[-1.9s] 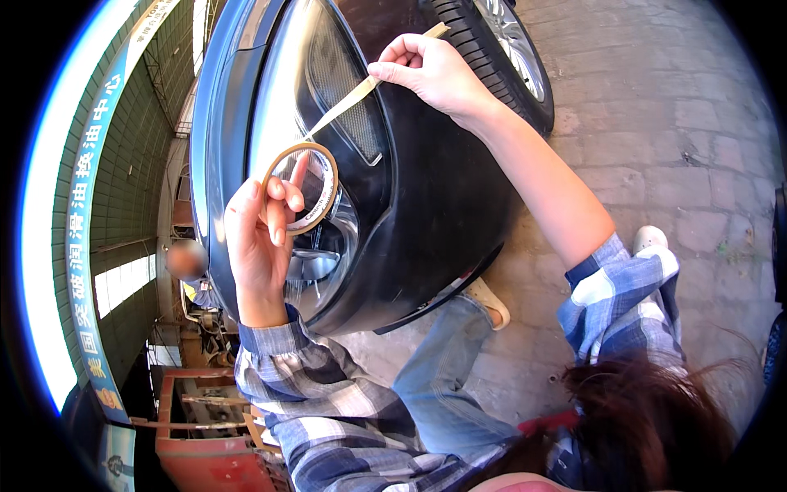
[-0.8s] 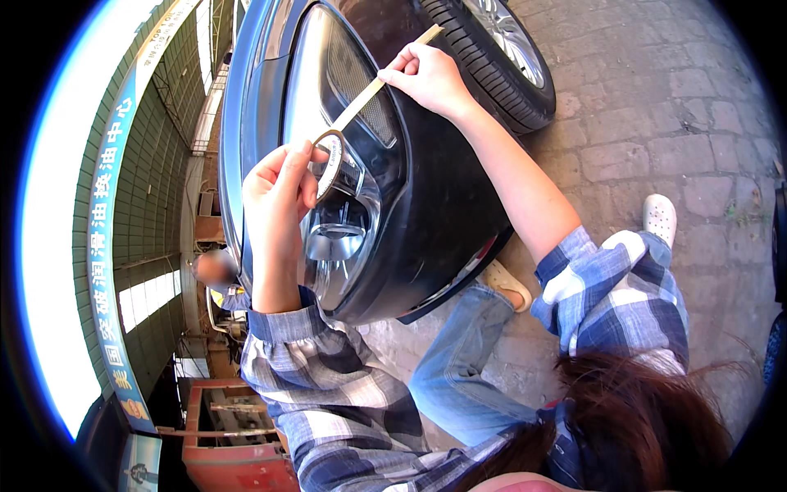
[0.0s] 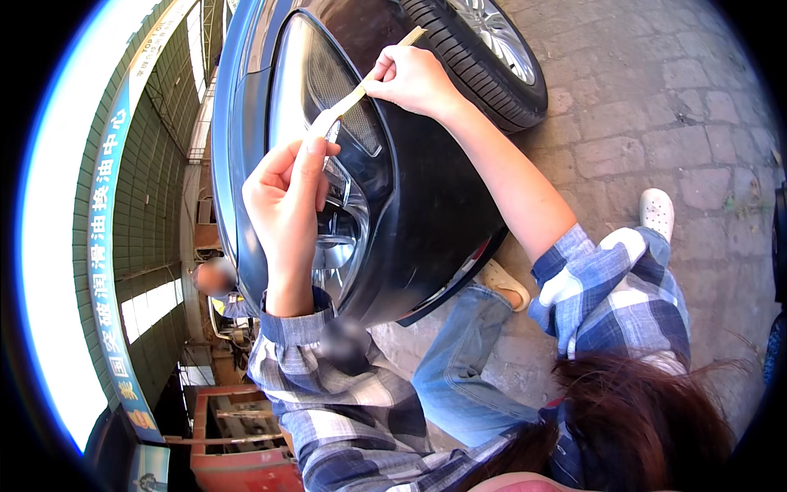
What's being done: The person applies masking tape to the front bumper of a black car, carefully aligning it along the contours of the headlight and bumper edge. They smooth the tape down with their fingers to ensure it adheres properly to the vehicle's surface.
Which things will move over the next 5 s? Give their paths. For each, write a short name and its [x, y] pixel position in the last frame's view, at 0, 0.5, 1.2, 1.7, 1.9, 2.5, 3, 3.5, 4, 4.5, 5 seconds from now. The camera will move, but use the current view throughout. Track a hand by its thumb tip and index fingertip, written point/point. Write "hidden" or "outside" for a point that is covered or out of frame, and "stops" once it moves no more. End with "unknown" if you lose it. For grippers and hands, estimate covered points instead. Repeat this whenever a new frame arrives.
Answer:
roll of yellow masking tape: [316, 145] [393, 131] [302, 162] [309, 170] [321, 170] [313, 159] [308, 163] [310, 171] [311, 171] [311, 171] [317, 168]
left hand: [317, 137]/[334, 147] [438, 137]/[418, 143] [302, 151]/[312, 154] [317, 170]/[325, 168] [329, 170]/[332, 168] [314, 160]/[328, 162] [308, 166]/[322, 167] [314, 171]/[324, 169] unknown
right hand: [366, 89]/[380, 83] [363, 83]/[375, 75] [357, 91]/[369, 79] [355, 89]/[362, 82] [356, 93]/[360, 86] [353, 88]/[359, 77] [352, 90]/[359, 78] [352, 86]/[360, 78] stops

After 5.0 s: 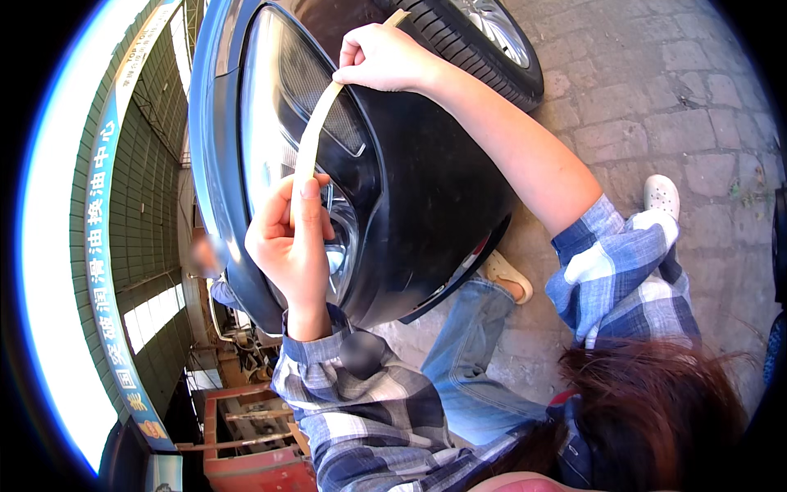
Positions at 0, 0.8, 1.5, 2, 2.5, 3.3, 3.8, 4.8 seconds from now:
roll of yellow masking tape: [304, 175] [322, 184] [325, 180] [316, 176] [295, 166] [315, 160] [317, 168] [380, 212]
left hand: [304, 182]/[315, 178] [353, 196]/[342, 187] [362, 199]/[355, 191] [361, 190]/[352, 182] [328, 181]/[320, 169] [287, 140]/[319, 144] [294, 123]/[325, 145] [419, 229]/[411, 238]
right hand: [333, 80]/[343, 72] [331, 76]/[341, 69] [336, 74]/[346, 69] [334, 70]/[347, 68] [338, 74]/[349, 73] [325, 147]/[342, 141] [350, 80]/[361, 78] [347, 93]/[368, 83]

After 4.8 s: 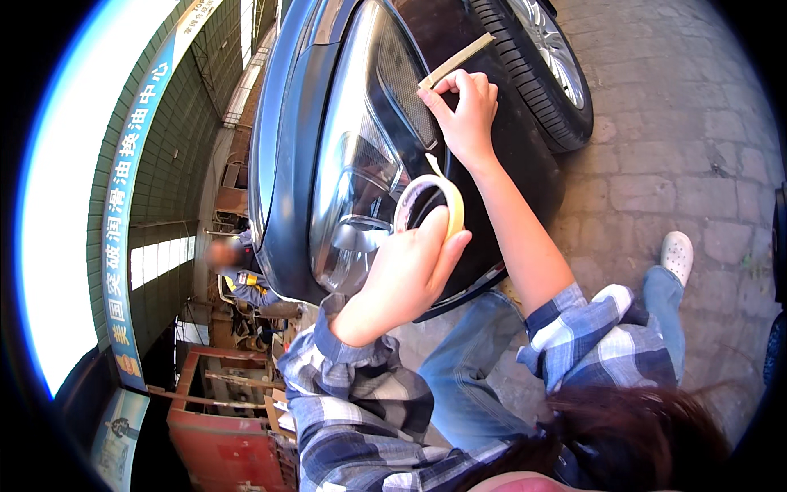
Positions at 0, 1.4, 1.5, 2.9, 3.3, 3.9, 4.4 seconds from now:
roll of yellow masking tape: [429, 214] [407, 365] [407, 368] [404, 349] [403, 369] [403, 368] [412, 352]
left hand: [460, 237]/[450, 243] [423, 365]/[426, 367] [423, 365]/[427, 367] [429, 358]/[430, 357] [433, 391]/[427, 386] [438, 383]/[432, 377] [433, 349]/[443, 347]
right hand: [418, 98]/[440, 95] [393, 232]/[394, 231] [424, 192]/[426, 179] [409, 287]/[407, 277] [391, 328]/[381, 316] [413, 330]/[417, 324] [433, 311]/[434, 300]

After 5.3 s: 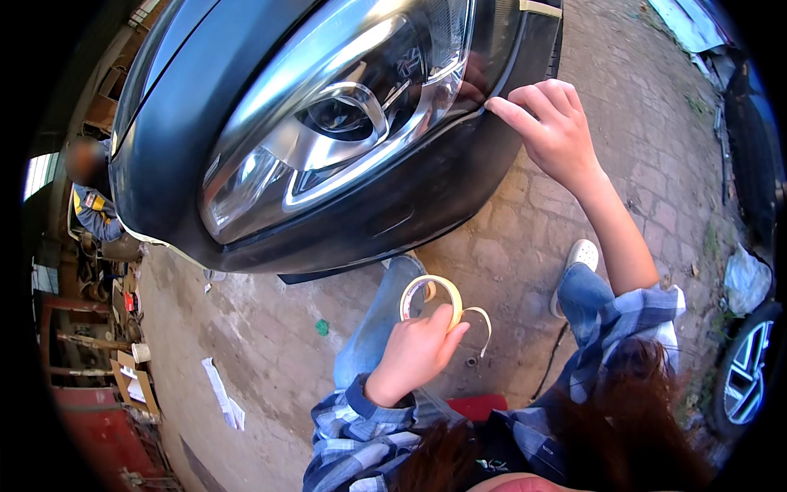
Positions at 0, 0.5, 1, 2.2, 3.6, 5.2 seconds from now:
roll of yellow masking tape: [430, 306] [434, 306] [440, 306] [445, 313] [440, 281] [419, 285]
left hand: [464, 330]/[450, 324] [470, 328]/[453, 324] [474, 332]/[459, 326] [481, 340]/[462, 337] [479, 296]/[464, 293] [453, 287]/[450, 278]
right hand: [517, 118]/[495, 105] [505, 128]/[483, 113] [475, 179]/[483, 171] [493, 155]/[479, 137] [419, 191]/[392, 159] [470, 230]/[467, 220]

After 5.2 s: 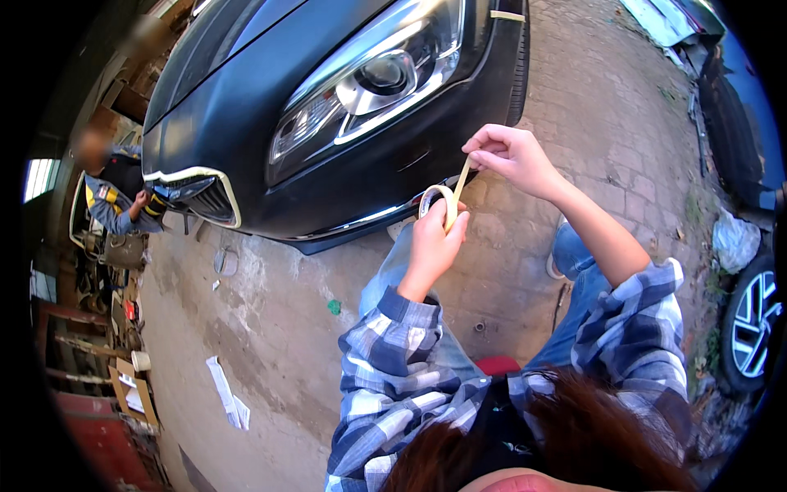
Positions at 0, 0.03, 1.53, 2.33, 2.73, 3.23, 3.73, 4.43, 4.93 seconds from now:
roll of yellow masking tape: [438, 209] [440, 207] [505, 119] [483, 125] [481, 123] [465, 144] stops
left hand: [465, 215]/[461, 209] [466, 214]/[464, 208] [494, 134]/[492, 137] [484, 136]/[482, 137] [472, 122]/[457, 100] [457, 123]/[452, 115] [457, 122]/[449, 114] [452, 123]/[447, 112] [449, 120]/[443, 111]
right hand: [474, 157]/[472, 152] [475, 153]/[473, 148] [487, 11]/[489, 9] [502, 4]/[499, 1] [504, 31]/[501, 16] [510, 36]/[502, 19] [503, 39]/[504, 16] [488, 54]/[491, 24] [490, 65]/[507, 23]

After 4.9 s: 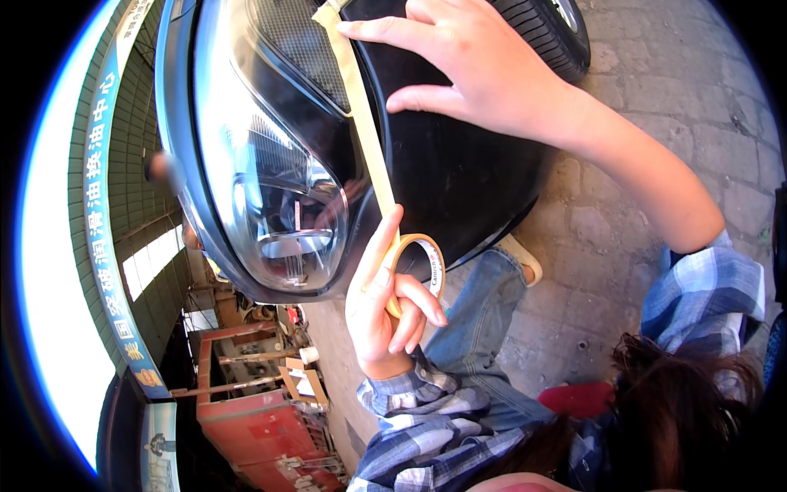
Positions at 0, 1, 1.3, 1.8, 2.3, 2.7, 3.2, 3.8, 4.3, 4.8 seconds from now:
roll of yellow masking tape: [413, 274] [440, 302] [522, 313] [421, 289] [428, 287] [433, 285] [431, 271] [439, 261] [437, 258] [444, 254]
left hand: [371, 269]/[391, 215] [386, 311]/[405, 239] [502, 335]/[502, 254] [393, 307]/[389, 236] unknown
right hand: [405, 102]/[355, 13] [386, 21]/[353, 8] [367, 24]/[334, 12] [491, 132]/[495, 128] [510, 215]/[512, 212] [497, 147]/[506, 147] [334, 3]/outside [362, 11]/outside [327, 11]/[336, 1] [329, 9]/outside

